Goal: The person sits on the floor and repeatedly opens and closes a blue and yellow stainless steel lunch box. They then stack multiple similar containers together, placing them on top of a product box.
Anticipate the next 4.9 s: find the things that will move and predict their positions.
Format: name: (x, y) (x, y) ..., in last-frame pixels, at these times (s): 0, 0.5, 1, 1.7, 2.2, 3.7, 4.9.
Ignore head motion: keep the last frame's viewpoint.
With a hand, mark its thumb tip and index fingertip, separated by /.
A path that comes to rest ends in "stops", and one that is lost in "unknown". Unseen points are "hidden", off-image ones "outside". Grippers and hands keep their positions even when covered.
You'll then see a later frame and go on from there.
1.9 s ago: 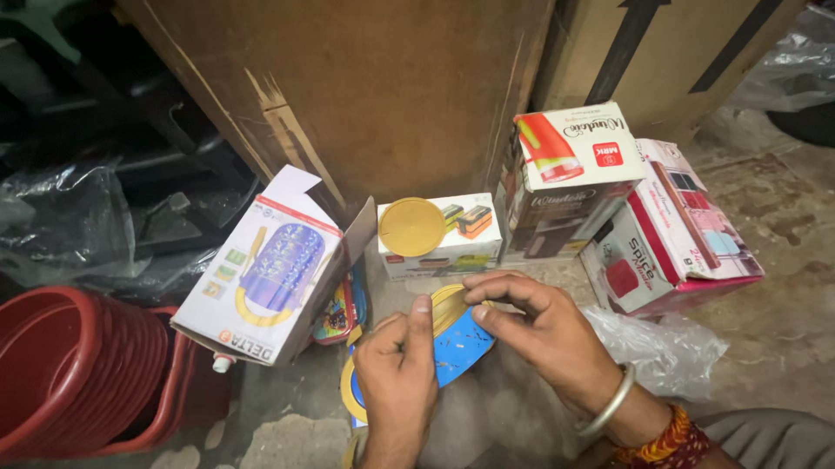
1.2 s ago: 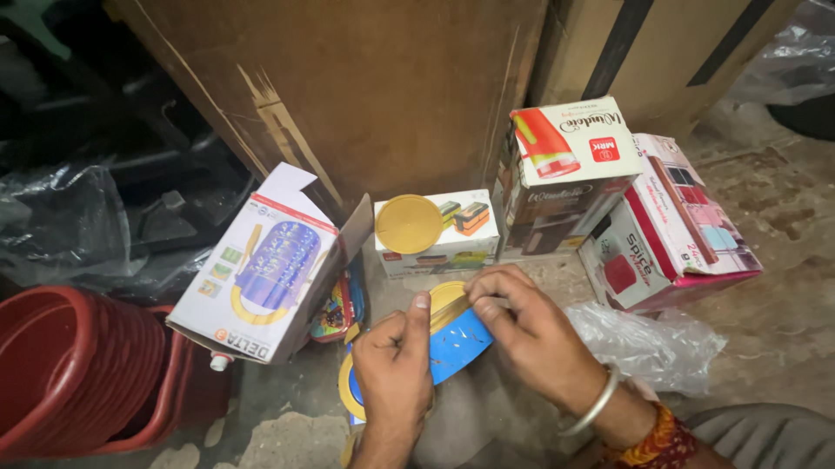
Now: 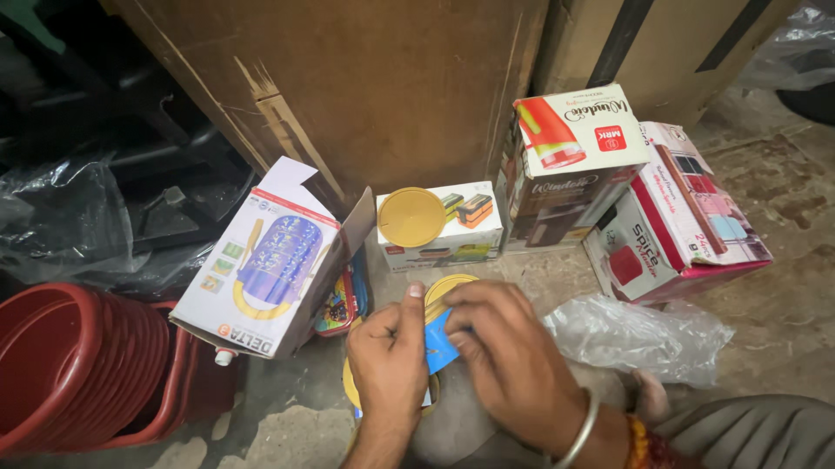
blue steel-lined container with gold rim: (442, 328) (438, 318) (421, 301) (449, 302) (437, 315) (437, 328) (399, 297)
left hand: (414, 293)/(417, 342) (383, 292)/(412, 330) (365, 294)/(401, 308) (401, 289)/(427, 320) (390, 284)/(411, 326) (380, 292)/(404, 338) (337, 284)/(370, 266)
right hand: (456, 338)/(457, 323) (444, 331)/(456, 279) (416, 385)/(405, 327) (429, 340)/(470, 252) (437, 342)/(461, 265) (425, 390)/(449, 292) (421, 243)/(417, 223)

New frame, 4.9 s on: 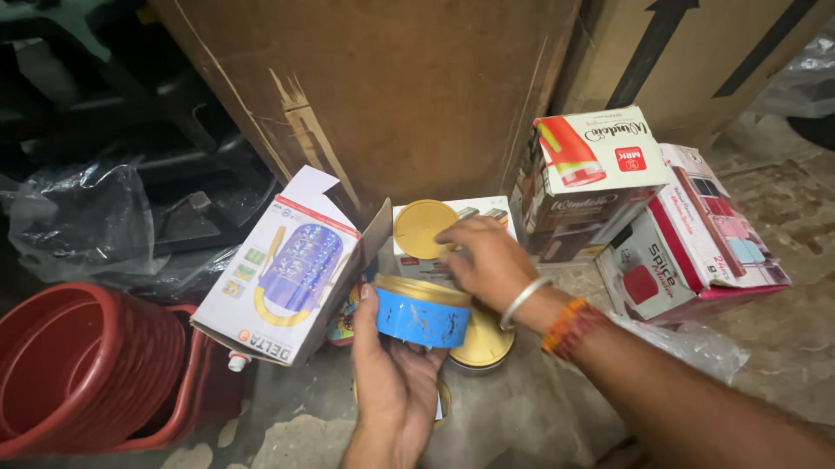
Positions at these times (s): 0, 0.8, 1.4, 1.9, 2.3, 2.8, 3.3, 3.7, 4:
blue steel-lined container with gold rim: (421, 311) (422, 333) (446, 325) (436, 324) (439, 324) (444, 328) (443, 332) (429, 326) hidden
round gold lid: (427, 229) (441, 299) (498, 313) (528, 316) (518, 311) (516, 289) (470, 322) (476, 316) (414, 348)
left hand: (363, 297)/(392, 279) (381, 294)/(414, 268) (392, 291)/(436, 268) (383, 291)/(422, 269) (388, 293)/(423, 275) (396, 293)/(424, 271) (411, 297)/(423, 273) (380, 296)/(402, 275) (386, 316)/(416, 298)
right hand: (442, 258)/(438, 239) (471, 344)/(467, 329) (485, 301)/(476, 279) (531, 336)/(538, 296) (522, 344)/(531, 278) (549, 267)/(495, 270) (484, 349)/(466, 269) (490, 340)/(465, 261) (434, 420)/(414, 310)

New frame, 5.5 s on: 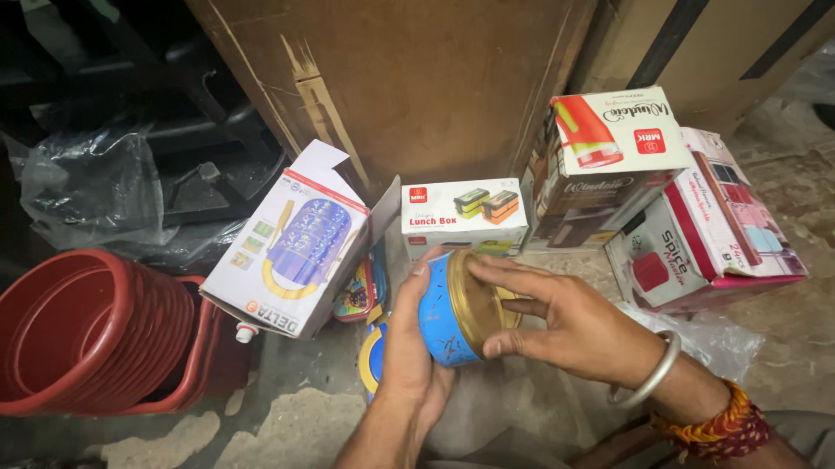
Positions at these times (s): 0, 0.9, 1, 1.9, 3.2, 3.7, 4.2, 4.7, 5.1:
blue steel-lined container with gold rim: (446, 310) (440, 308) (433, 309) (466, 208) (474, 210) stops
round gold lid: (479, 304) (472, 296) (468, 294) (469, 178) (473, 184) stops
blue steel-lined container: (491, 340) (491, 340) (491, 340) (491, 340) (490, 310) (494, 320) (477, 341) (474, 323) (479, 316)
round gold lid: (509, 310) (509, 310) (509, 310) (509, 310) (511, 295) (522, 308) (492, 316) (510, 294) (498, 285)
left hand: (418, 267)/(448, 247) (407, 271)/(434, 242) (398, 266)/(440, 240) (405, 267)/(418, 271) (502, 362)/(459, 256) (505, 368)/(467, 264) (494, 362)/(456, 274) (443, 333)/(442, 285) (400, 262)/(472, 257)
right hand: (491, 352)/(469, 263) (477, 304)/(480, 267) (490, 314)/(487, 259) (462, 221)/(487, 164) (483, 299)/(501, 260) (513, 351)/(488, 254) (493, 356)/(475, 263) (486, 342)/(484, 237) (439, 368)/(448, 252)

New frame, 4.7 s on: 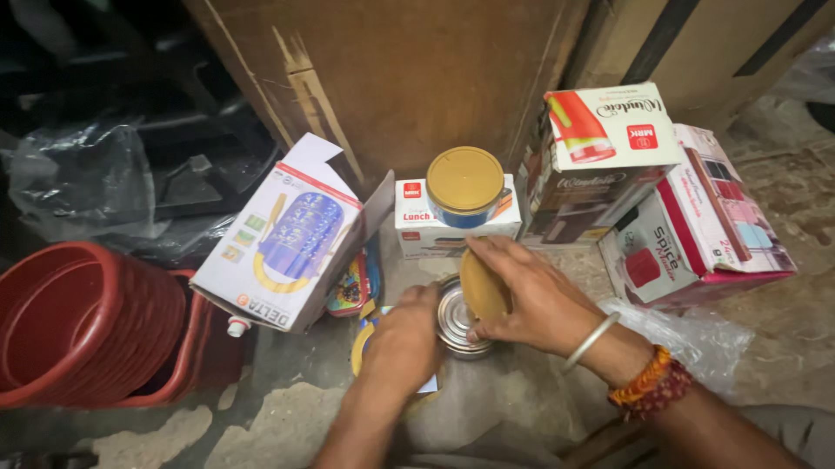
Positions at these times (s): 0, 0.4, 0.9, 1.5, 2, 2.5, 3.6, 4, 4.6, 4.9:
blue steel-lined container: (463, 319) (465, 311) (471, 293) stops
round gold lid: (484, 287) (453, 277) (420, 272) (384, 277) (402, 281) (403, 281) (389, 284) (375, 285) (410, 292) (408, 285)
left hand: (435, 330)/(434, 282) (389, 258)/(462, 253) (380, 263)/(437, 246) (350, 258)/(400, 239) (374, 260)/(425, 245) (374, 264)/(426, 249) (368, 253)/(414, 231) (345, 251)/(396, 228) (401, 270)/(446, 250) (370, 252)/(424, 238)
right hand: (476, 338)/(475, 233) (428, 363)/(438, 248) (394, 403)/(396, 299) (394, 374)/(419, 298) (392, 361)/(408, 277) (391, 374)/(396, 301) (401, 362)/(407, 330) (417, 346)/(425, 311) (415, 344)/(418, 276) (417, 378)/(400, 332)

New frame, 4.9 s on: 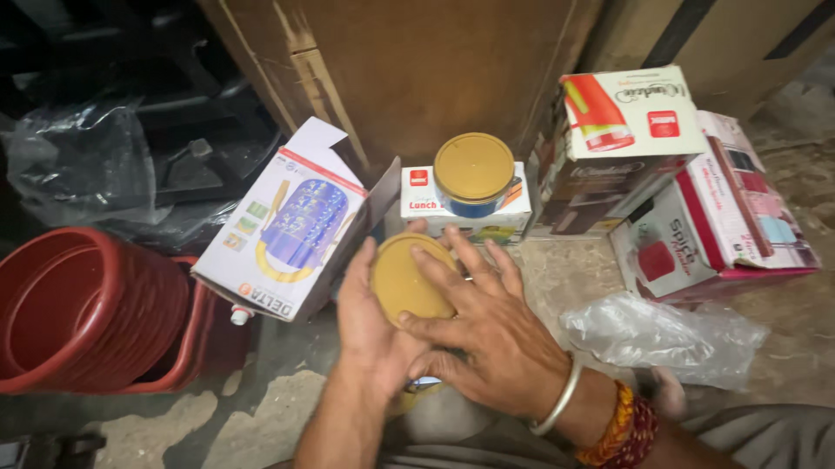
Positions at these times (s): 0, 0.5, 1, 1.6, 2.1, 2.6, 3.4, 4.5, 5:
round gold lid: (412, 279) (408, 271) (425, 288) (428, 280) (413, 278) (423, 295) (403, 266) (470, 292) (471, 300)
left hand: (370, 239)/(426, 225) (332, 239)/(413, 234) (356, 246)/(441, 224) (369, 257)/(431, 243) (350, 253)/(415, 228) (385, 259)/(448, 241) (338, 247)/(397, 221) (437, 260)/(445, 260) (447, 260)/(453, 277)
right hand: (418, 369)/(400, 323) (445, 309)/(434, 281) (470, 265)/(463, 272) (381, 420)/(398, 293) (376, 415)/(407, 301) (413, 344)/(429, 250) (387, 393)/(400, 285) (485, 249)/(497, 271) (479, 261)/(471, 268)

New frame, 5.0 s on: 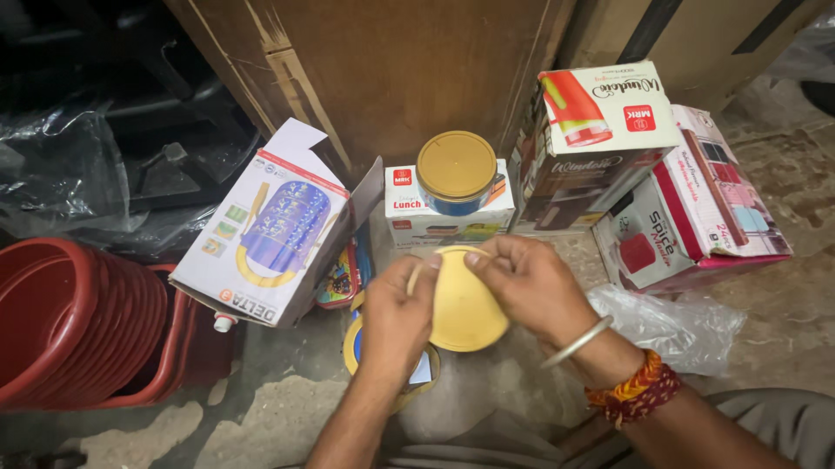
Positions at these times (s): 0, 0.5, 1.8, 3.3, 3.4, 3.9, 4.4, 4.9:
blue steel-lined container: (463, 310) (463, 310) (463, 310) (463, 310) (463, 310) (457, 287) (470, 267) (466, 279)
round gold lid: (461, 298) (447, 281) (440, 272) (464, 165) stops
left hand: (436, 259)/(443, 276) (414, 255)/(434, 271) (400, 254)/(430, 260) (395, 251)/(419, 252) (394, 251)/(420, 254) (403, 250)/(429, 259) (453, 263)/(433, 239) (407, 249)/(438, 259)
right hand: (468, 259)/(460, 266) (480, 260)/(455, 258) (459, 287)/(445, 267) (521, 189)/(505, 191) (514, 196)/(503, 197) (446, 335)/(464, 243) (484, 236)/(489, 242) (467, 301)/(468, 217)

